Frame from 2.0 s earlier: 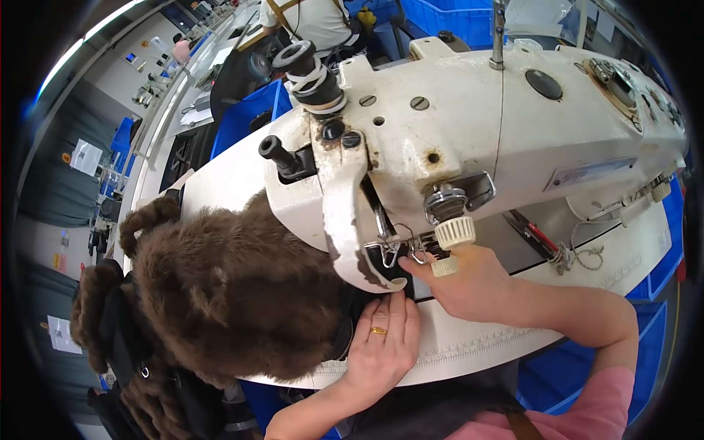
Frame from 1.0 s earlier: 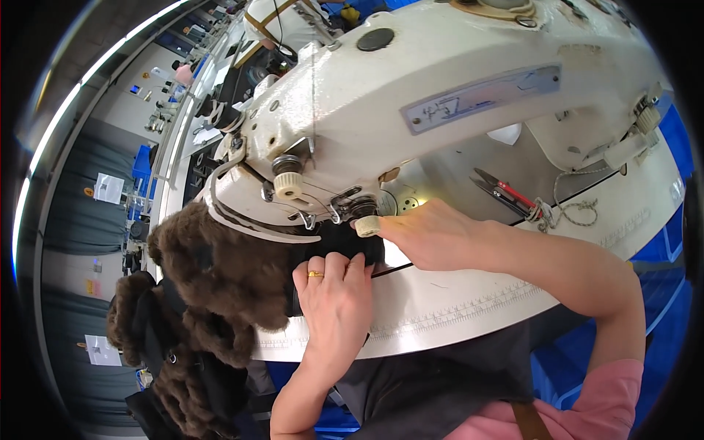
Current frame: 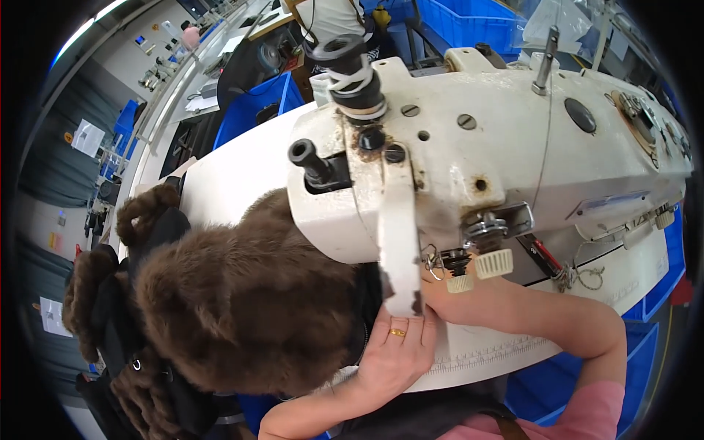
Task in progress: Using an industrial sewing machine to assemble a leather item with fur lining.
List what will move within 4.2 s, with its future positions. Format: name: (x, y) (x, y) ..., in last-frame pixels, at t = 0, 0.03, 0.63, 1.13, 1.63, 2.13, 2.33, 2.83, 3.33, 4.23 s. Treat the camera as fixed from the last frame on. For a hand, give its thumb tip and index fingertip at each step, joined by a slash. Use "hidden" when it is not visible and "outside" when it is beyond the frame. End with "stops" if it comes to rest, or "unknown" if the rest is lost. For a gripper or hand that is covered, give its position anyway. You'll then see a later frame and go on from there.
brown fur bag with black lining: (269, 302) (267, 304) (258, 291) (248, 286) (257, 276) (286, 268) (296, 268) (279, 267) (266, 270) (251, 273)
left hand: (418, 329)/(420, 303) (417, 329)/(419, 304) (405, 316)/(414, 296) (395, 306)/(402, 297) (407, 325)/(413, 296) (415, 325)/(417, 295) (416, 325)/(418, 298) (413, 320)/(417, 293) (411, 318)/(414, 290) (402, 312)/(409, 306)
right hand: (419, 290)/(405, 275) (417, 291)/(402, 275) (440, 274)/(428, 262) (428, 263)/(417, 250) (433, 276)/(421, 266) (430, 273)/(411, 261) (431, 276)/(414, 264) (437, 274)/(415, 268) (437, 279)/(438, 277) (433, 287)/(416, 280)

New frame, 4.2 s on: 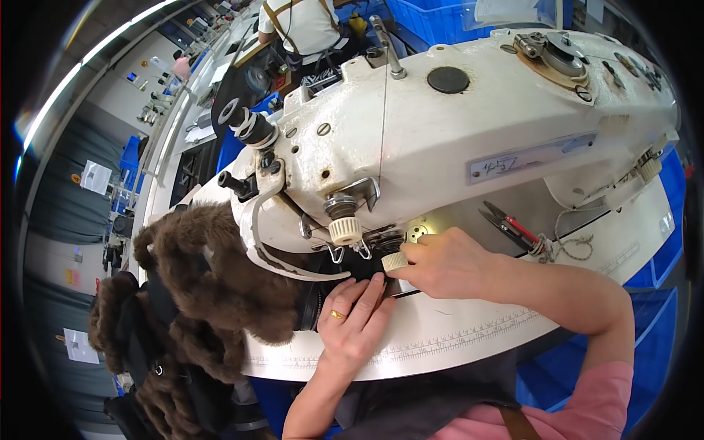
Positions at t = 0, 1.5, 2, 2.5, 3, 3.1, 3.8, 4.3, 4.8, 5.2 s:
brown fur bag with black lining: (248, 275) (242, 280) (251, 276) (252, 277) (251, 272) (250, 275) (259, 282) (250, 273) (239, 274) (265, 252)
left hand: (385, 300)/(388, 293) (363, 291)/(362, 282) (374, 282)/(369, 277) (379, 288)/(377, 277) (383, 290)/(381, 272) (382, 292)/(382, 271) (394, 306)/(392, 279) (390, 296)/(391, 269) (387, 278)/(385, 262) outside/(456, 431)
right hand: (416, 275)/(398, 269) (399, 268)/(390, 260) (394, 272)/(394, 265) (412, 269)/(399, 258) (416, 278)/(406, 274) (420, 279)/(405, 278) (417, 269)/(413, 263) (418, 270)/(409, 262) (413, 270)/(404, 256) (414, 263)/(393, 255)

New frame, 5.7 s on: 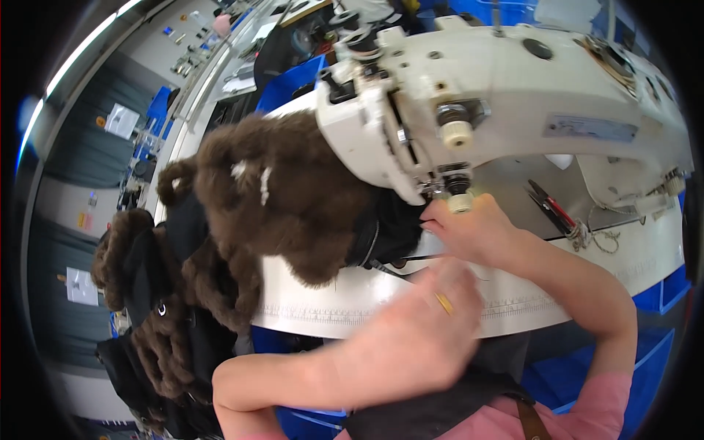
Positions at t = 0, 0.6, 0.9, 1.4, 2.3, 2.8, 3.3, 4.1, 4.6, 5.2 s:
brown fur bag with black lining: (303, 198) (279, 221) (269, 233) (277, 236) (282, 239) (278, 247) (287, 250) (302, 243) (301, 244) (296, 242)
left hand: (455, 332)/(470, 305) (372, 238)/(385, 226) (384, 235)/(384, 226) (385, 239)/(379, 228) (385, 234)/(380, 225) (386, 225)/(379, 218) (399, 228)/(388, 228) (420, 271)/(421, 252) (422, 266)/(422, 253) (422, 258)/(424, 243)
right hand: (430, 228)/(438, 219) (423, 230)/(433, 224) (419, 233)/(427, 223) (433, 234)/(434, 227) (437, 245)/(436, 237) (425, 252)/(417, 238) (413, 270)/(408, 249) (440, 244)/(437, 232) (451, 253)/(431, 231) (444, 237)/(450, 229)

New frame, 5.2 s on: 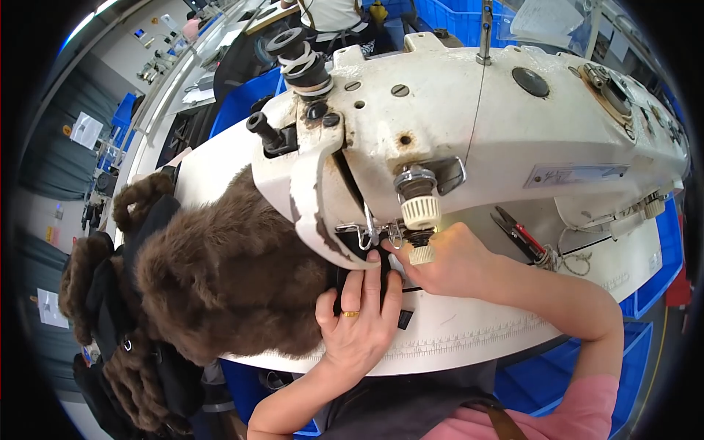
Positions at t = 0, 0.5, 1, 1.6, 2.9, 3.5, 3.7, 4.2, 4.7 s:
brown fur bag with black lining: (255, 277) (249, 264) (246, 256) (234, 267) (260, 206) (252, 251) (290, 347) (296, 356) (270, 342)
left hand: (387, 290)/(388, 276) (362, 284)/(371, 253) (344, 286)/(352, 282) (326, 269)/(349, 257) (305, 272)/(297, 267) (359, 284)/(362, 255) (359, 276)/(356, 268) (357, 268)/(354, 258) (351, 292)/(343, 270)
right hand: (409, 267)/(415, 259) (392, 248)/(396, 243) (388, 250)/(386, 239) (398, 259)/(376, 237) (384, 247)/(395, 236) (394, 250)/(395, 242) (395, 254)/(393, 245) (390, 301)/(392, 285) (386, 337)/(377, 315)

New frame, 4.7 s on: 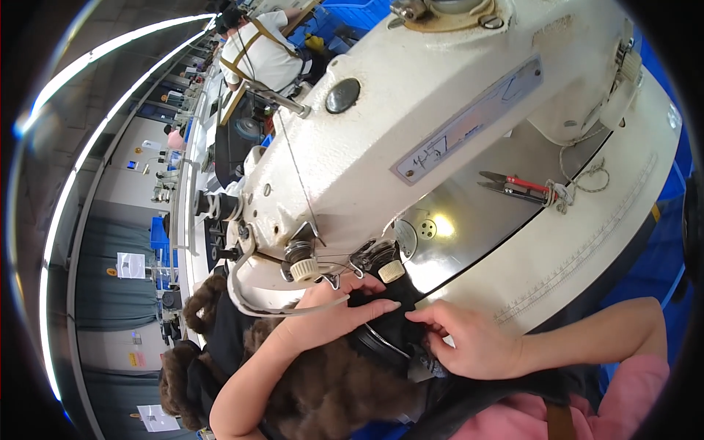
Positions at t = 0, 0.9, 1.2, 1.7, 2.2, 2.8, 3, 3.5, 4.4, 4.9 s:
brown fur bag with black lining: (336, 372) (331, 347) (336, 353) (318, 304) (311, 291) (307, 291) (299, 287) (293, 329) (307, 353) (314, 346)
left hand: (390, 309)/(380, 293) (383, 290)/(379, 279) (381, 301)/(377, 282) (400, 337)/(405, 327) (390, 300)/(394, 296) (372, 296)/(385, 308) (378, 314)/(392, 316) (385, 317)/(387, 293) (373, 293)/(375, 278) (371, 301)/(376, 288)
right hand: (433, 337)/(418, 320) (415, 285)/(390, 277) (419, 288)/(389, 275) (422, 293)/(421, 270) (424, 282)/(418, 270) (407, 284)/(403, 262) (406, 308)/(402, 291) (419, 331)/(405, 305) (413, 334)/(402, 309) (427, 317)/(399, 289)

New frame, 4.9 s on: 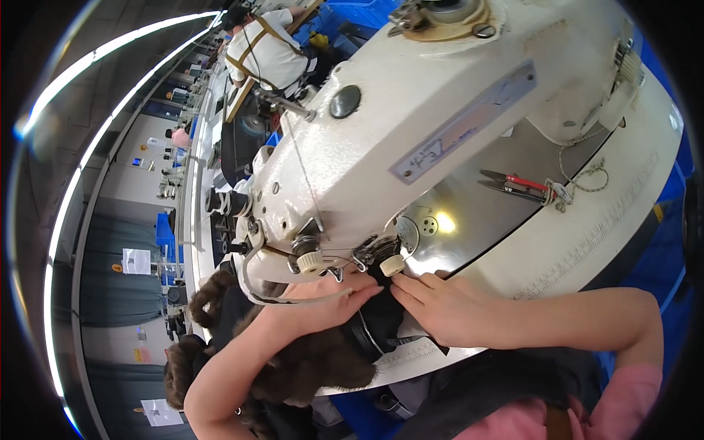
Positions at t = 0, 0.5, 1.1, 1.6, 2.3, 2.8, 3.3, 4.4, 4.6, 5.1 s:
brown fur bag with black lining: (313, 343) (315, 350) (315, 360) (321, 360) (326, 367) (330, 366) (329, 368) (341, 362) (340, 367) (387, 359)
left hand: (370, 298)/(375, 285) (386, 285)/(371, 275) (367, 282)/(362, 277) (359, 277)/(353, 271) (381, 279)/(383, 266) (386, 277)/(377, 275) (391, 275)/(380, 279) (394, 279)/(390, 271) (362, 291)/(376, 275) (394, 268)/(398, 254)
right hand: (425, 314)/(397, 287) (423, 315)/(403, 287) (420, 316)/(396, 287) (421, 312)/(403, 288) (425, 308)/(400, 281) (428, 311)/(412, 284) (394, 307)/(396, 313) (427, 260)/(422, 255) (430, 266)/(424, 261) (465, 275)/(429, 269)

